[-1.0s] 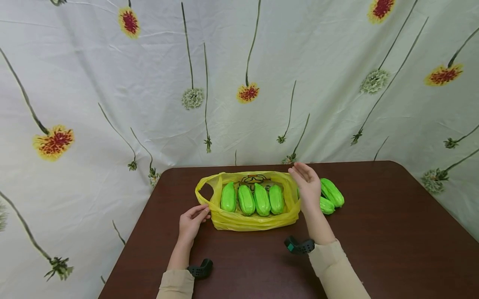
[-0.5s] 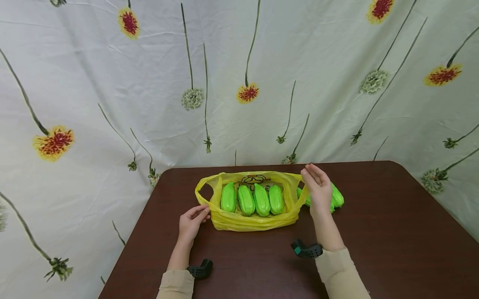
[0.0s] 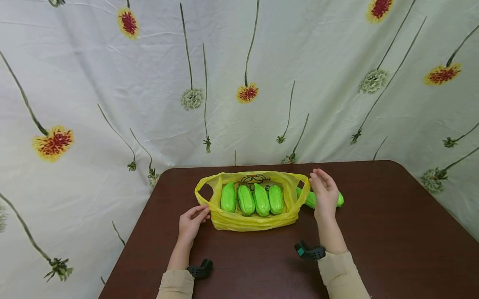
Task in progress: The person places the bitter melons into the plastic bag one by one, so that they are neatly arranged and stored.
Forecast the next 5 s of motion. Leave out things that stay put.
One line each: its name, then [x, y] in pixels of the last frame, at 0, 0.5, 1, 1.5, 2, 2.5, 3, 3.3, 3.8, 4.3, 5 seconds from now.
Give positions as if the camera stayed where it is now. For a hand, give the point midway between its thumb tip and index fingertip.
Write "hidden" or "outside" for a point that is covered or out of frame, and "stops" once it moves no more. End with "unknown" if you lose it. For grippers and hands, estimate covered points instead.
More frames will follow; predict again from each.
green bitter melon: [311, 199] [311, 199] [311, 199] [311, 199] [311, 199] [311, 199] [318, 202] [318, 201] [320, 198] [322, 193] [324, 184]
green bitter melon: [338, 197] [334, 193] [330, 190] [327, 187] [327, 188] [326, 187] [332, 191] stops
right hand: [305, 171] [308, 177] [310, 180] [311, 181] [312, 187] [312, 190] [313, 194] [314, 194] [316, 192] [321, 188] [322, 181]

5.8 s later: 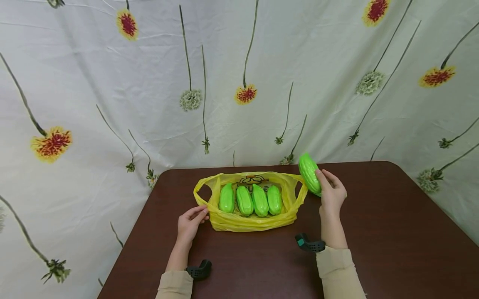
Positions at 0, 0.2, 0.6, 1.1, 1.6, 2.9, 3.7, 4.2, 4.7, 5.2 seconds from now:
green bitter melon: [311, 174] [305, 172] [295, 170] [281, 172] [266, 177] [243, 187] [238, 190] stops
right hand: [310, 170] [305, 168] [295, 167] [280, 169] [266, 174] [241, 182] [235, 184] [232, 184] [230, 185] [234, 183]

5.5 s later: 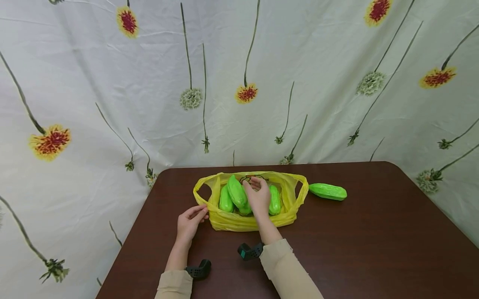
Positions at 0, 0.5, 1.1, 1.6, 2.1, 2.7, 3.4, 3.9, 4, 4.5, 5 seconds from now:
right hand: [238, 179] [249, 173] [267, 166] [286, 164] [300, 167] [309, 175] [320, 179] [330, 184] [331, 185] [337, 190] [337, 192]

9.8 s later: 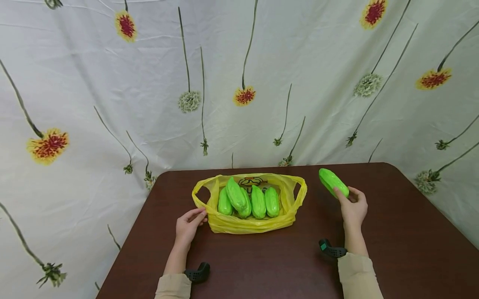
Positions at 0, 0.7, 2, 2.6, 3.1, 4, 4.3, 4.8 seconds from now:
green bitter melon: [334, 184] [331, 178] [302, 173] [288, 174] [281, 176] [268, 183] [266, 185] [264, 188]
right hand: [331, 187] [327, 181] [300, 179] [286, 181] [277, 183] [264, 190] [261, 192] [260, 193]

